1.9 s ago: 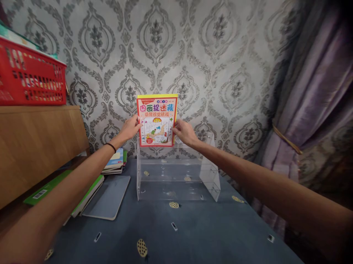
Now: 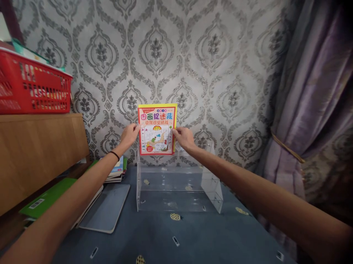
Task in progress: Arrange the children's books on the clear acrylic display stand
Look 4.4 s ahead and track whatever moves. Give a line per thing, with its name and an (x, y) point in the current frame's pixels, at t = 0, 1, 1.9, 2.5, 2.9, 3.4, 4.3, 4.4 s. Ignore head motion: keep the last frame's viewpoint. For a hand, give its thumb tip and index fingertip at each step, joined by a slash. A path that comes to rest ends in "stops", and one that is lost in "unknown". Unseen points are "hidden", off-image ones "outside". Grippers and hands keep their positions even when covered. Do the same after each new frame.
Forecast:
green Journey to the West book: (52, 197) (52, 197) (52, 197) (52, 197) (52, 197) (52, 197) (55, 210) (55, 211)
left hand: (139, 126)/(136, 132) (140, 127)/(136, 132) (119, 210)/(116, 199) (118, 214)/(118, 205) (102, 205)/(103, 204) (83, 208)/(81, 192) (73, 227)/(77, 200) (74, 227)/(77, 201)
right hand: (173, 130)/(173, 136) (173, 132)/(175, 136) (137, 256)/(137, 263) (132, 253)/outside (128, 255)/outside stops

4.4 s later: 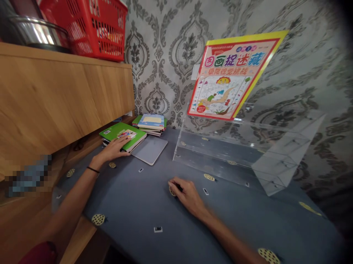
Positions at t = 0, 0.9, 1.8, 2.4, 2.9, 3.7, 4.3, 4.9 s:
green Journey to the West book: (123, 136) (124, 136) (130, 146) (135, 156) (156, 194) (156, 195) (159, 191) (160, 190)
right hand: (168, 181)/(169, 190) (168, 182)/(170, 190) (169, 182)/(170, 190) (172, 178)/(167, 173) (172, 181)/(168, 177) (172, 182)/(165, 176) (142, 183)/(147, 166) (166, 193)/(169, 174)

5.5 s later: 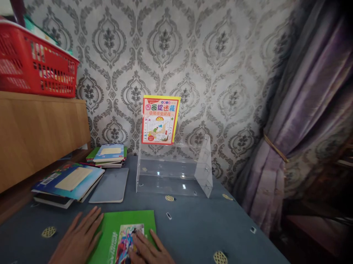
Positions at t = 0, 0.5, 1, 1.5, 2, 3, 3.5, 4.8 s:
green Journey to the West book: (122, 242) (115, 247) (114, 241) (127, 247) (134, 233) (136, 252) stops
left hand: (96, 231)/(106, 217) outside/(130, 245) outside/(125, 258) (104, 263)/outside (106, 208)/(110, 221) (118, 234)/(119, 213) (121, 225)/(124, 212) (117, 204)/(123, 201)
right hand: outside/(130, 248) outside/(129, 263) outside/(128, 259) (149, 249)/(148, 231) (160, 231)/(151, 237) (154, 227)/(148, 229) (155, 229)/(164, 244) (131, 228)/(131, 212)

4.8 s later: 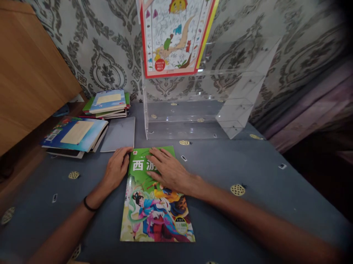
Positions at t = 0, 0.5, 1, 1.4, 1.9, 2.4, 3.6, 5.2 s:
green Journey to the West book: (156, 189) (155, 191) (157, 189) (158, 189) (157, 189) (155, 189) (151, 189) (154, 177)
left hand: (128, 155)/(134, 151) (135, 156)/(140, 154) (166, 168)/(171, 160) (174, 199)/(185, 191) (173, 214)/(184, 213) (146, 155)/(152, 153) (146, 156)/(152, 155) (140, 169)/(145, 158)
right hand: (147, 172)/(145, 159) (171, 160)/(164, 152) (177, 155)/(167, 148) (176, 157)/(167, 149) (174, 160)/(166, 151) (161, 191)/(152, 179) (158, 251)/outside (164, 173)/(161, 158)

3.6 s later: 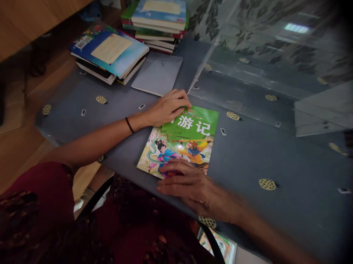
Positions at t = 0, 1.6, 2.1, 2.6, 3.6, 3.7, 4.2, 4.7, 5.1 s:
green Journey to the West book: (180, 142) (181, 134) (185, 133) (190, 131) (236, 122) (233, 125) (218, 126) (219, 132) (217, 121)
left hand: (183, 109)/(190, 110) (171, 119)/(180, 112) unknown
right hand: (173, 189)/(155, 193) (193, 135)/(197, 119) unknown

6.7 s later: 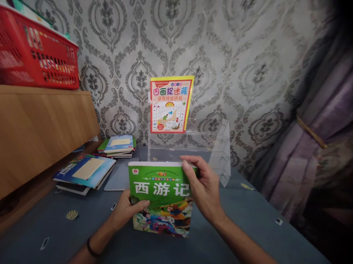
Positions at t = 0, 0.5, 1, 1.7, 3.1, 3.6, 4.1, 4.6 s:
green Journey to the West book: (162, 202) (160, 200) (160, 202) (163, 199) (146, 223) (154, 222) (166, 240) (163, 216)
left hand: (149, 200)/(150, 191) (140, 182)/(144, 175) (139, 164)/(139, 167) (143, 163)/(138, 149) (130, 170)/(126, 180) (136, 167)/(129, 177) (160, 180)/(154, 190) (135, 197)/(136, 193)
right hand: (184, 160)/(178, 160) (186, 159)/(176, 165) (170, 165)/(168, 171) (176, 198)/(170, 186) (173, 223)/(160, 218) (175, 222)/(160, 214) (174, 209)/(164, 205) (182, 201)/(170, 196)

